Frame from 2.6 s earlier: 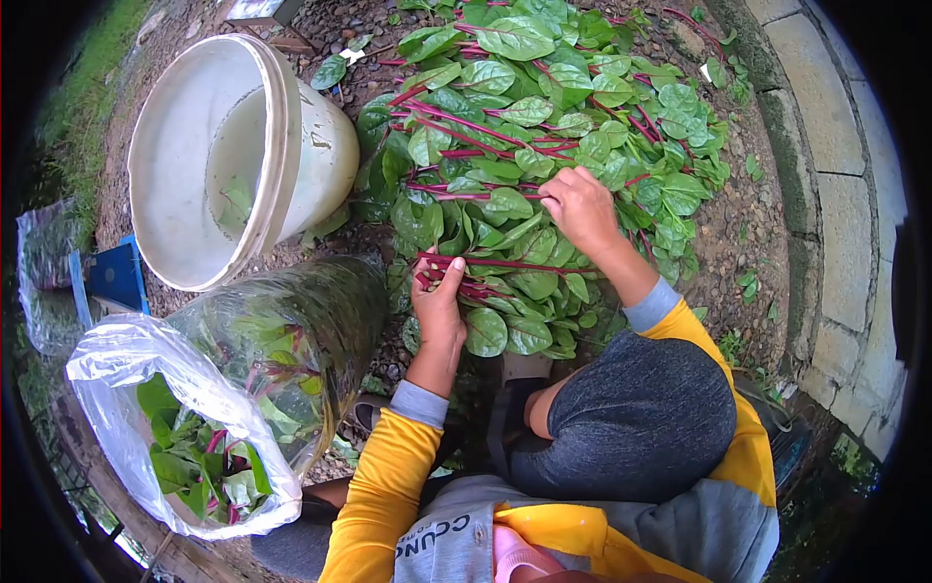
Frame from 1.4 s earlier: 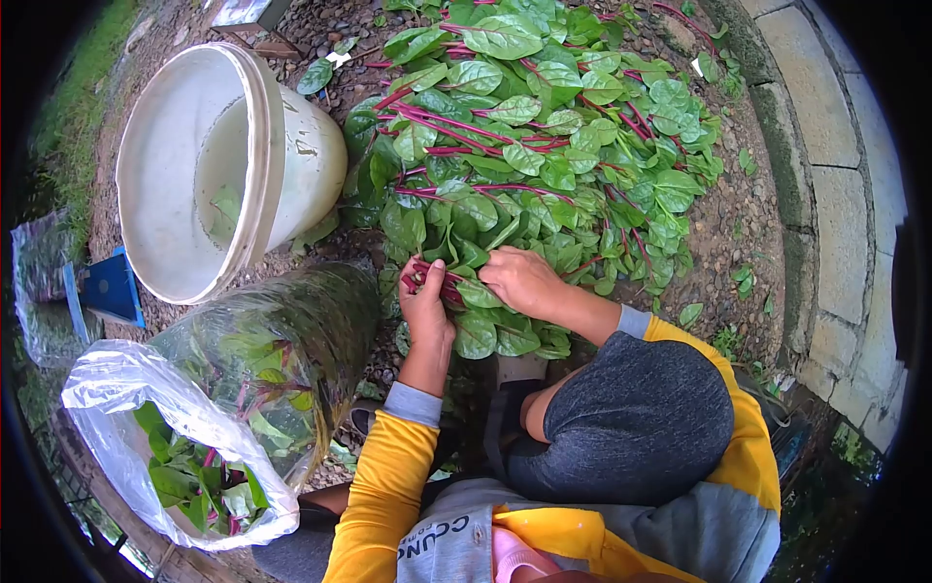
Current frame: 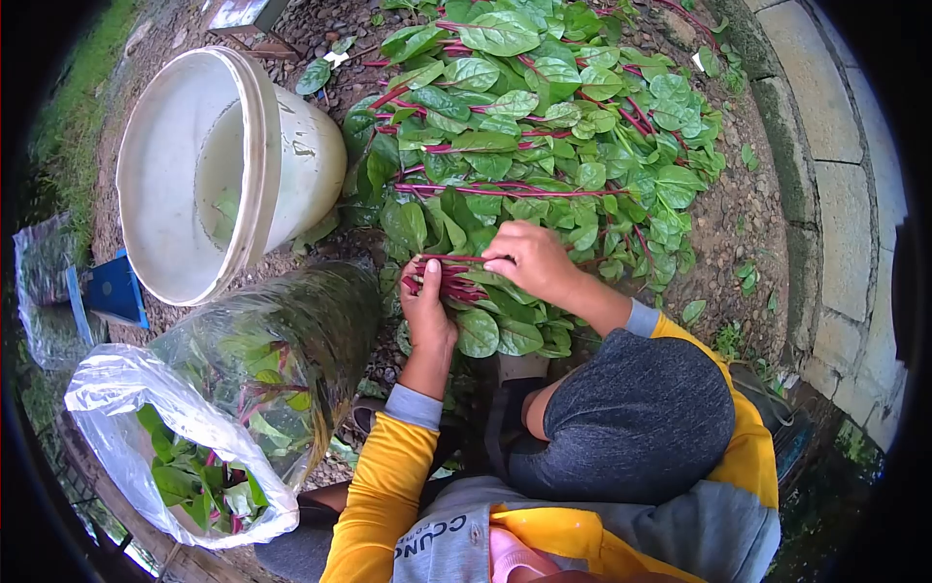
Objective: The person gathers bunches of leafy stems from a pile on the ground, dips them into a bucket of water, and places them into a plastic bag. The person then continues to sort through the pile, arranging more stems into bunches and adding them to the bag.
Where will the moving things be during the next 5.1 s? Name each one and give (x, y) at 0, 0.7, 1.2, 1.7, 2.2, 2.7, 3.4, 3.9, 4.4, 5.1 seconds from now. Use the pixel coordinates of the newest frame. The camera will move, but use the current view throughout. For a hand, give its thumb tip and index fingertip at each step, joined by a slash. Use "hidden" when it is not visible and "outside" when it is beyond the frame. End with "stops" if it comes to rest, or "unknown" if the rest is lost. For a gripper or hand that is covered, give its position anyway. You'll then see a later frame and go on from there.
bunch of red-stemmed leafy greens: (495, 303) (491, 295) (487, 296) (490, 294) (489, 294) (489, 294) (486, 283) (522, 289) (875, 426) (754, 436)
left hand: (436, 261)/(429, 256) (434, 261)/(427, 260) (429, 258)/(426, 257) (433, 257)/(428, 256) (434, 258)/(428, 255) (435, 256)/(429, 256) (437, 242)/(435, 237) (513, 292)/(498, 266) (410, 377)/(409, 320) (484, 374)/(478, 326)
right hand: (491, 266)/(494, 255) (481, 192)/(485, 183) (492, 262)/(498, 255) (465, 196)/(464, 192) (456, 190)/(459, 183) (509, 182)/(495, 178) (482, 308)/(484, 231) (524, 311)/(547, 261) unknown

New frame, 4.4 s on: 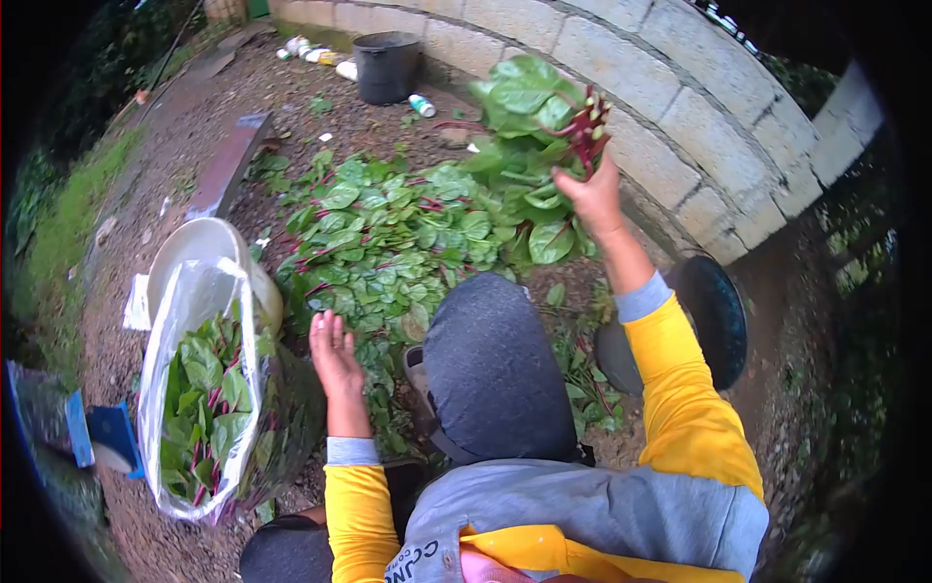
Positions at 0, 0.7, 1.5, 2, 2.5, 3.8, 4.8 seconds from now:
bunch of red-stemmed leafy greens: (536, 146) (681, 323) (691, 315) (729, 283) (728, 280) (718, 282) (514, 57)
clear plastic bag of greens: (226, 396) (226, 396) (226, 396) (226, 396) (226, 396) (226, 396) (238, 412)
left hand: (318, 323)/(318, 313) (359, 323)/(356, 314) (318, 318)/(318, 309) (284, 314)/(282, 299) (269, 320)/(265, 304) (143, 400)/(140, 371) (174, 476)/(135, 462)
right hand: (555, 170)/(573, 134) (683, 328)/(690, 319) (694, 311)/(701, 296) (750, 276)/(761, 263) (751, 271)/(761, 258) (738, 271)/(751, 262) (586, 32)/outside

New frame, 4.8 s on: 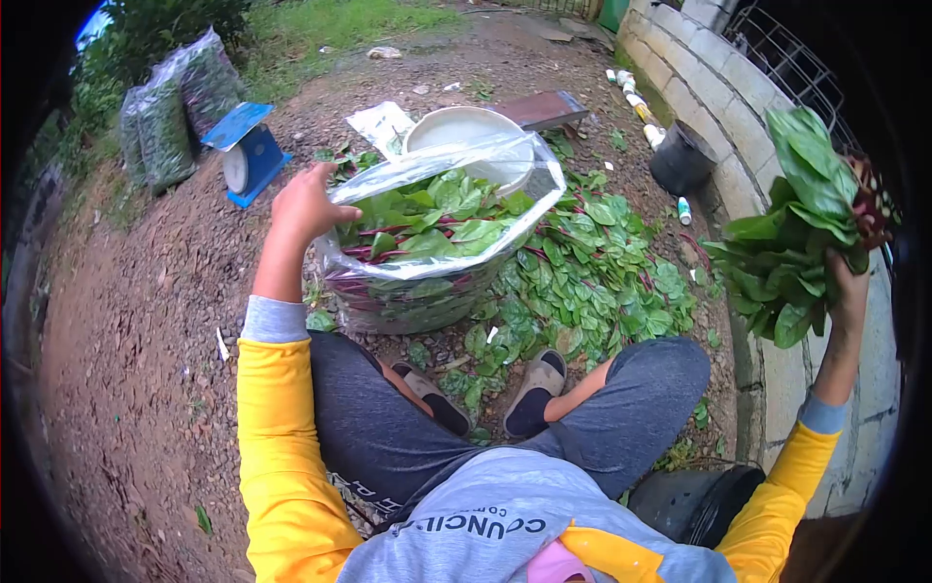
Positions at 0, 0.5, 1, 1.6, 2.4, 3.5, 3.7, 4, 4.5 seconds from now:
bunch of red-stemmed leafy greens: (798, 233) (399, 132) (355, 194) (381, 225) (400, 227) (395, 232) (394, 222) (404, 193) hidden
clear plastic bag of greens: (430, 248) (384, 259) (393, 267) (402, 270) (391, 246) (388, 242) (388, 243) (398, 230) (422, 232)
left hand: (352, 214)/(331, 170) (329, 144)/(342, 136) (303, 161)/(312, 162) (308, 176)/(320, 177) (300, 168)/(306, 167) (300, 162)/(310, 153) (286, 163)/(294, 152) (295, 154)/(302, 142) (293, 168)/(280, 150)
right hand: (834, 249)/(838, 222) (424, 115)/(392, 85) (364, 212)/(349, 178) (377, 214)/(350, 201) (366, 227)/(369, 196) (346, 218)/(329, 212) (348, 210)/(334, 188) (464, 148)/(484, 148) (613, 177)/(613, 167)

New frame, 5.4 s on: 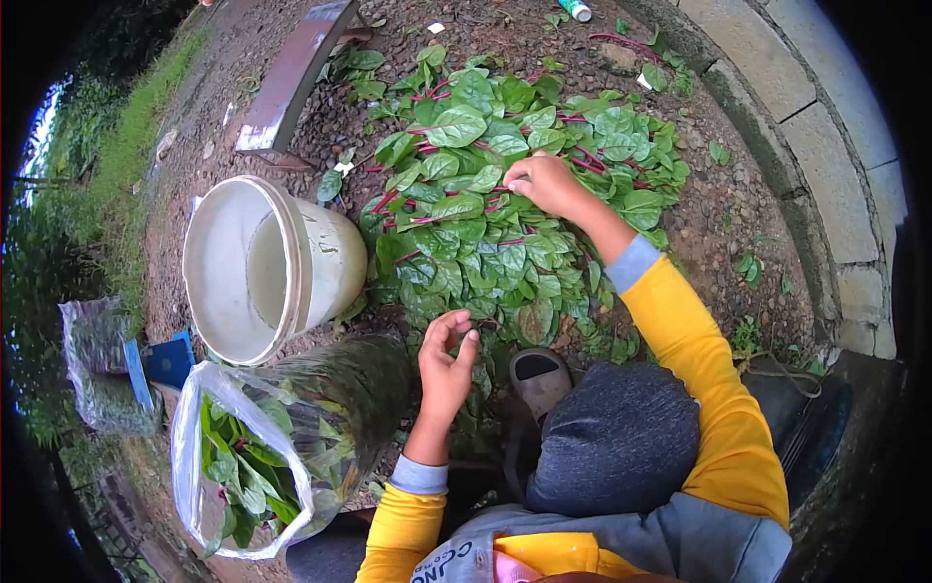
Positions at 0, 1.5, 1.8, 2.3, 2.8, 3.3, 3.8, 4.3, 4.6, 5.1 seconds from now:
single red stem with leaves: (488, 185) (476, 291) (499, 296) (646, 208) (736, 266) hidden hidden hidden hidden hidden
bunch of red-stemmed leafy greens: hidden hidden hidden hidden hidden hidden hidden (433, 327) (453, 331) (456, 333)
left hand: (473, 336)/(467, 318) (455, 295)/(464, 283) (479, 294)/(482, 288) (513, 319)/(513, 302) unknown
right hand: (512, 189)/(508, 182) (606, 283)/(600, 262) (553, 321)/(551, 298) (660, 239)/(651, 235) (740, 261)/(728, 251) (754, 270)/(761, 261) (476, 219)/(474, 212) (453, 323)/(452, 314) (460, 195)/(461, 186) (477, 256)/(464, 237)

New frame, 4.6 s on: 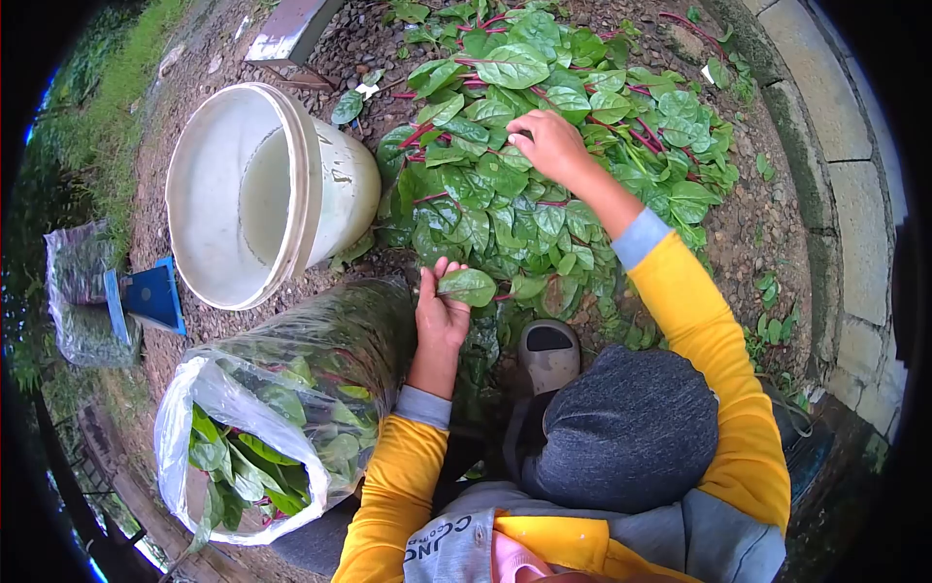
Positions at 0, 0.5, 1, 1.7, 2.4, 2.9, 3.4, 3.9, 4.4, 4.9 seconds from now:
bunch of red-stemmed leafy greens: (472, 290) (474, 293) (480, 300) (471, 288) (497, 293) (496, 298) (493, 294) (489, 295) (492, 290) (486, 294)
left hand: (421, 270)/(443, 259) (430, 271)/(452, 263) (445, 277)/(459, 270) (442, 270)/(448, 266) (437, 273)/(441, 269) (440, 272)/(448, 271) (433, 265)/(439, 253) (441, 265)/(443, 256) (450, 268)/(449, 258) (442, 268)/(442, 258)
right hand: (510, 141)/(512, 131) (516, 213)/(506, 189) (471, 219)/(468, 214) (481, 292)/(478, 278) (551, 276)/(548, 268) (496, 216)/(497, 207) (474, 198)/(476, 190) (460, 261)/(467, 257) (471, 172)/(473, 165) (490, 288)/(492, 277)

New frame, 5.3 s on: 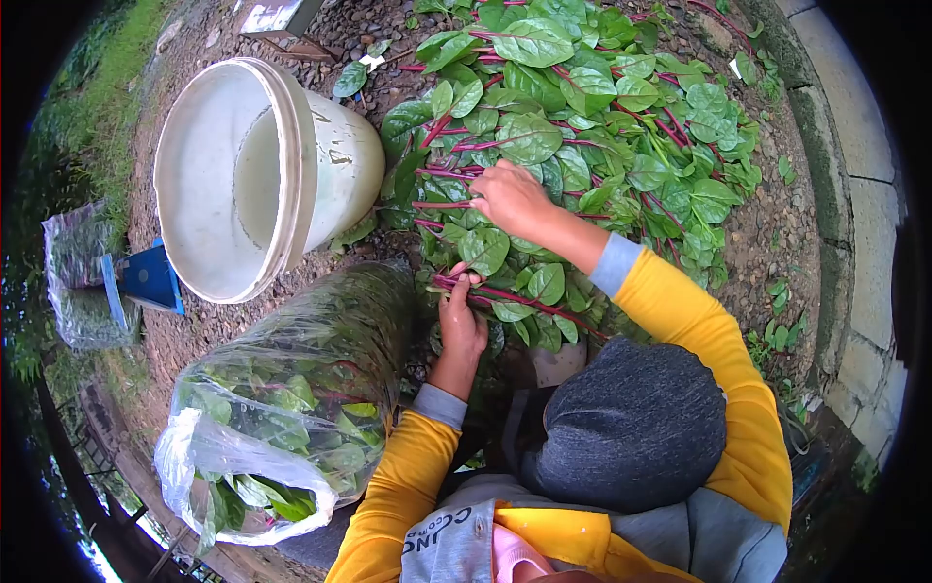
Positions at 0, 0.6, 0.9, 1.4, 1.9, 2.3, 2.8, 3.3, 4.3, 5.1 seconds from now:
left hand: (465, 276)/(462, 262) (445, 273)/(451, 259) (445, 273)/(448, 266) (441, 273)/(446, 264) (443, 271)/(447, 261) (448, 262)/(445, 251) (445, 259)/(447, 250) (444, 263)/(444, 252) (456, 253)/(450, 246) (463, 259)/(453, 254)
right hand: (477, 207)/(482, 197) (494, 275)/(497, 267) (492, 289)/(497, 280) (493, 249)/(486, 236) (498, 259)/(500, 250) (480, 253)/(482, 237) (498, 195)/(499, 188) (514, 263)/(509, 258) (500, 221)/(501, 213) (471, 176)/(474, 173)

